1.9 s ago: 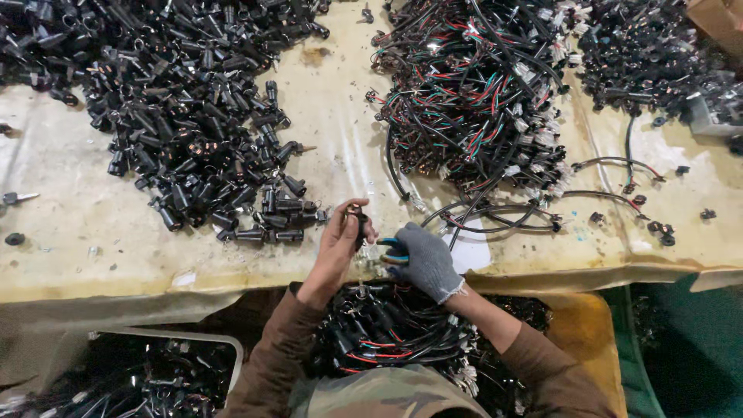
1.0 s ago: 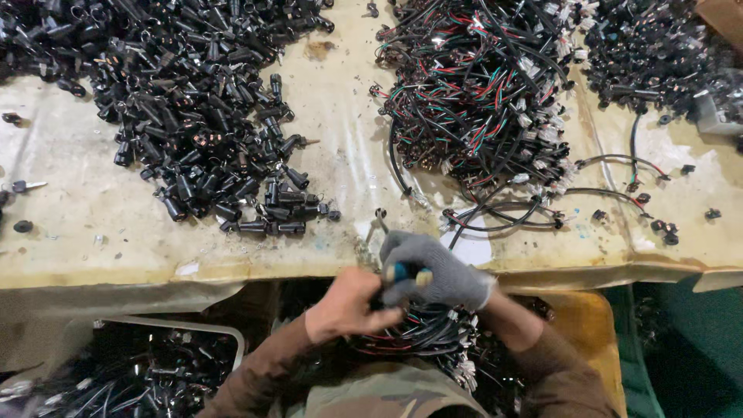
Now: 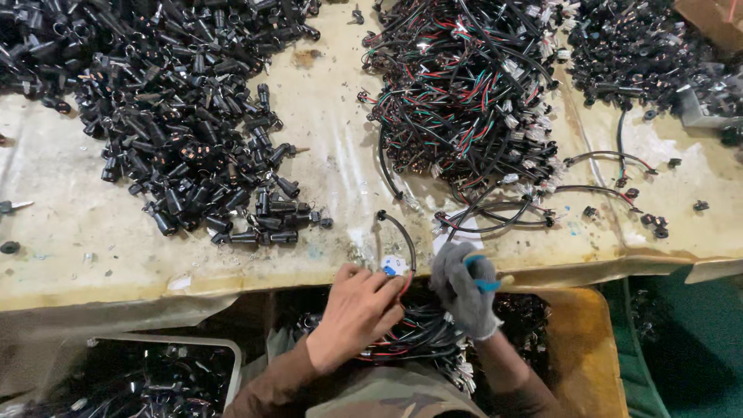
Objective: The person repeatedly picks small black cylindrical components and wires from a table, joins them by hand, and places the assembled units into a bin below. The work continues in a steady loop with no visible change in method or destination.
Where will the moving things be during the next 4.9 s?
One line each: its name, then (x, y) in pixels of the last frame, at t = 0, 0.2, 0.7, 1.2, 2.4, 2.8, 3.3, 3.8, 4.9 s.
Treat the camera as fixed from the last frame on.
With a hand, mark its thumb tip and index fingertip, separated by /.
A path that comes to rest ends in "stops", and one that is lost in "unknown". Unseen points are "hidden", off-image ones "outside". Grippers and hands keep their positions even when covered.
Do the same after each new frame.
blue-handled pliers: (484, 279) (441, 237) (451, 220) (448, 214) (432, 226) (415, 307) (473, 297) (482, 278) hidden
black cable with connector: (406, 242) (415, 306) (410, 339) hidden hidden hidden hidden hidden hidden
black cylindrical lock barrel: (301, 218) (301, 218) (301, 218) (312, 221) (348, 284) (384, 309) (389, 313) (415, 336) hidden
black cable with connector: hidden hidden hidden hidden (434, 198) (404, 226) (398, 245) (405, 260) hidden
left hand: (398, 309)/(404, 283) (378, 351)/(396, 333) (362, 366)/(383, 332) (318, 237)/(314, 216) (349, 281)/(361, 281) (402, 325)/(410, 304) (405, 321)/(398, 312) (426, 351)/(423, 327) (274, 98)/(248, 88)
right hand: (446, 265)/(447, 274) (425, 241)/(438, 228) (437, 234)/(435, 215) (429, 205)/(441, 202) (418, 222)/(427, 213) (417, 314)/(409, 289) (426, 306)/(431, 296) (511, 267)/(473, 293) unknown

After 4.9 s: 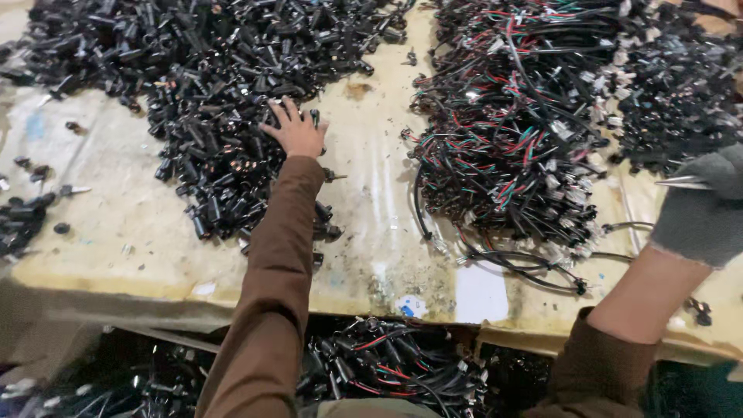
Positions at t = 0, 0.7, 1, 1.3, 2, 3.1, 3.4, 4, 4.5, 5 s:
blue-handled pliers: hidden (408, 272) (405, 271) (408, 276) (419, 327) (418, 335) (415, 326) (480, 376) (450, 233) (448, 276)
black cylindrical lock barrel: hidden (352, 184) (338, 165) (377, 264) (363, 305) (389, 335) (381, 332) (405, 386) hidden hidden
black cable with connector: hidden (436, 220) (435, 225) (435, 231) (408, 271) (379, 259) (387, 281) (394, 314) (427, 384) hidden
left hand: (326, 118)/(304, 105) (354, 194)/(355, 179) (360, 175)/(339, 161) (369, 260)/(385, 261) (358, 297)/(365, 299) (404, 364)/(411, 340) (400, 349)/(397, 330) (425, 394)/(420, 375) (368, 406)/(394, 372) (324, 253)/(318, 236)

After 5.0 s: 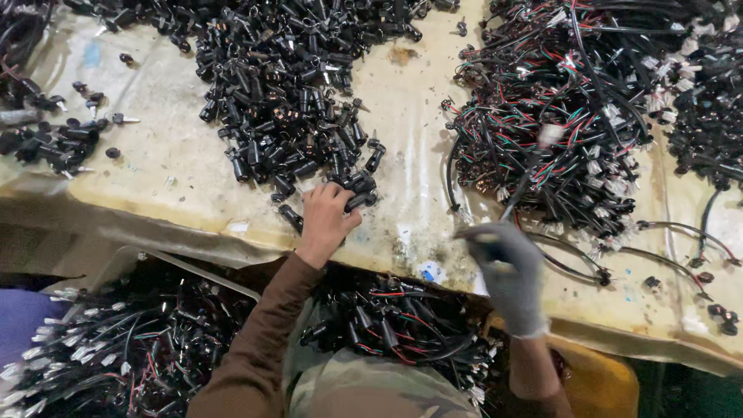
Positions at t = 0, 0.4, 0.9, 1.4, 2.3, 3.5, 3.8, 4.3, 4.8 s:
blue-handled pliers: (482, 242) (436, 250) (437, 253) (483, 257) (451, 294) (538, 195) (666, 180) (431, 247) (446, 249)
black cylindrical lock barrel: (345, 202) (350, 208) (412, 259) (408, 270) (415, 296) hidden hidden hidden hidden
black cable with connector: (520, 188) (475, 207) (479, 213) (493, 208) (421, 268) (449, 339) hidden hidden hidden
black cylindrical lock barrel: hidden hidden (367, 188) (367, 188) (367, 188) (367, 188) (362, 187) (376, 199) (397, 241)
black cable with connector: hidden hidden hidden hidden hidden (544, 177) (674, 141) (487, 186) (484, 188)
left hand: (355, 214)/(350, 196) (366, 219)/(361, 202) (401, 245)/(420, 250) (409, 267)/(414, 276) (429, 314)/(434, 292) (392, 353)/(429, 332) (378, 194)/(376, 175) (361, 189)/(382, 179) (407, 249)/(419, 232)
right hand: (486, 247)/(496, 238) (438, 258)/(440, 235) (439, 259)/(439, 244) (467, 260)/(475, 247) (429, 299)/(445, 287) (526, 201)/(540, 199) (727, 156)/(719, 154) (436, 259)/(437, 239) (435, 255)/(439, 243)

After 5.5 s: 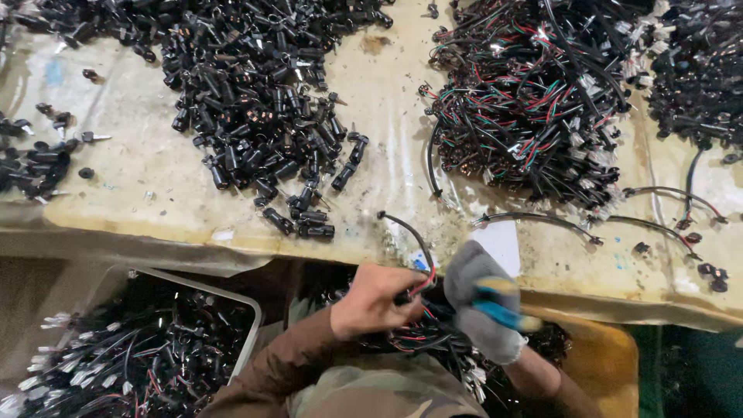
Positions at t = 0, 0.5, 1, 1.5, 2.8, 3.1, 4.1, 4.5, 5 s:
blue-handled pliers: (499, 305) (494, 313) (475, 103) (625, 68) (528, 185) (427, 282) (512, 190) (555, 174) (404, 225)
black cylindrical lock barrel: (405, 297) (420, 333) hidden hidden hidden hidden hidden hidden hidden
black cable with connector: (417, 240) (448, 259) (443, 330) hidden hidden hidden hidden hidden hidden
black cylindrical lock barrel: (344, 176) (344, 176) (344, 176) (341, 177) (385, 257) (392, 281) (361, 325) hidden hidden
black cable with connector: hidden hidden hidden (552, 87) (478, 173) (426, 204) (437, 318) hidden hidden
black cable with connector: hidden hidden hidden hidden hidden hidden hidden (513, 160) (460, 186)
left hand: (421, 307)/(428, 286) (430, 352)/(440, 326) (385, 353)/(418, 321) (350, 186)/(341, 171) (405, 268)/(414, 248) (416, 308)/(414, 288) (388, 343)/(405, 330) (394, 248)/(396, 222) (369, 169)/(365, 157)
right hand: (445, 303)/(455, 296) (483, 310)/(467, 326) (480, 100)/(492, 93) (572, 62)/(590, 69) (469, 187)/(474, 184) (418, 299)/(413, 272) (477, 182)/(484, 189) (503, 161)/(500, 167) (409, 238)/(411, 218)

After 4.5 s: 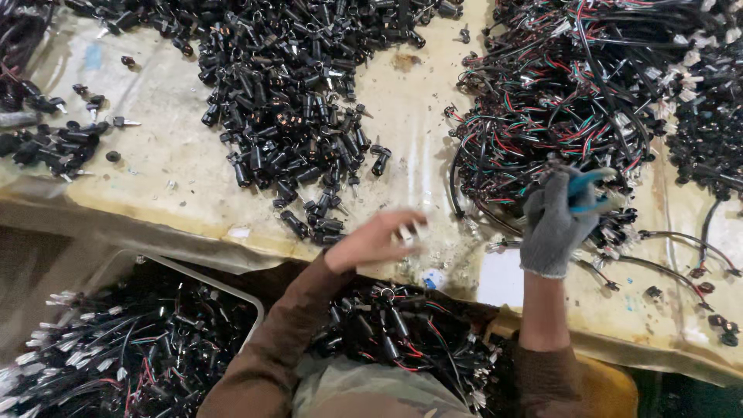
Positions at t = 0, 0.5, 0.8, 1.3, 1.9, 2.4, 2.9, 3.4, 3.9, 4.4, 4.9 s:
blue-handled pliers: (590, 193) (424, 229) (429, 230) (459, 312) (464, 307) (508, 293) (532, 226) (512, 204) (442, 235) (436, 246) (457, 278)
black cylindrical lock barrel: (380, 163) (395, 156) (415, 260) (429, 306) (432, 323) (432, 334) (407, 332) hidden hidden hidden hidden
black cable with connector: (546, 174) (485, 195) (483, 203) (458, 236) (437, 240) (460, 251) (454, 299) hidden hidden hidden hidden
black cylindrical lock barrel: hidden hidden (340, 226) (340, 226) (340, 226) (340, 226) (340, 226) (337, 224) (369, 229) (405, 269) (419, 282)
black cable with connector: hidden hidden hidden hidden hidden hidden hidden (531, 198) (498, 209) (491, 207) (452, 223)
left hand: (413, 252)/(417, 226) (397, 170)/(393, 158) (402, 253)/(418, 262) (435, 332)/(439, 313) (438, 342)/(437, 323) (437, 350)/(437, 329) (412, 352)/(424, 334) (355, 248)/(357, 223) (384, 242)/(366, 220) (424, 288)/(423, 269) (430, 298)/(427, 279)
right hand: (536, 175)/(531, 180) (428, 243)/(432, 223) (421, 238)/(430, 226) (443, 321)/(443, 298) (444, 329)/(441, 307) (541, 303)/(493, 310) (496, 223)/(491, 242) (488, 200)/(493, 200) (441, 244)/(441, 227) (431, 257)/(439, 244) (428, 285)/(442, 265)

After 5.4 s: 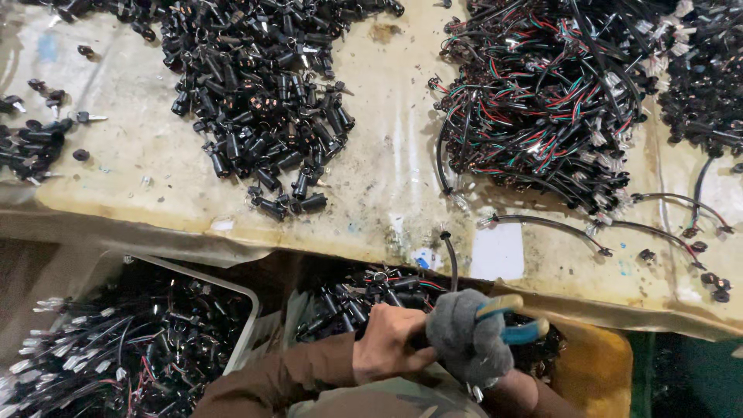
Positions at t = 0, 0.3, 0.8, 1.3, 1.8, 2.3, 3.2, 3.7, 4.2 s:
blue-handled pliers: (509, 320) (506, 217) (418, 234) (425, 229) (427, 277) (432, 290) (509, 290) (514, 259) (529, 342)
black cylindrical lock barrel: (419, 338) (387, 320) hidden hidden hidden hidden hidden hidden hidden
black cable with connector: (453, 262) (445, 288) hidden hidden hidden hidden hidden hidden hidden
black cylindrical lock barrel: (312, 203) (312, 203) (305, 203) (356, 228) (387, 279) (391, 296) (425, 322) (425, 300) hidden
black cable with connector: hidden hidden (477, 206) (490, 205) (390, 202) (374, 236) (406, 248) (418, 237) (457, 303)
left hand: (439, 352)/(439, 330) (406, 331)/(421, 314) (326, 215)/(318, 197) (342, 213)/(362, 221) (403, 295)/(403, 275) (404, 322)/(399, 300) (431, 333)/(429, 309) (429, 320)/(429, 301) (419, 354)/(451, 299)
right hand: (493, 326)/(466, 333) (471, 220)/(473, 217) (417, 226)/(427, 221) (420, 240)/(427, 227) (412, 279)/(415, 261) (410, 306)/(413, 286) (530, 298)/(489, 300) (484, 256)/(478, 268) (511, 304)/(514, 313)

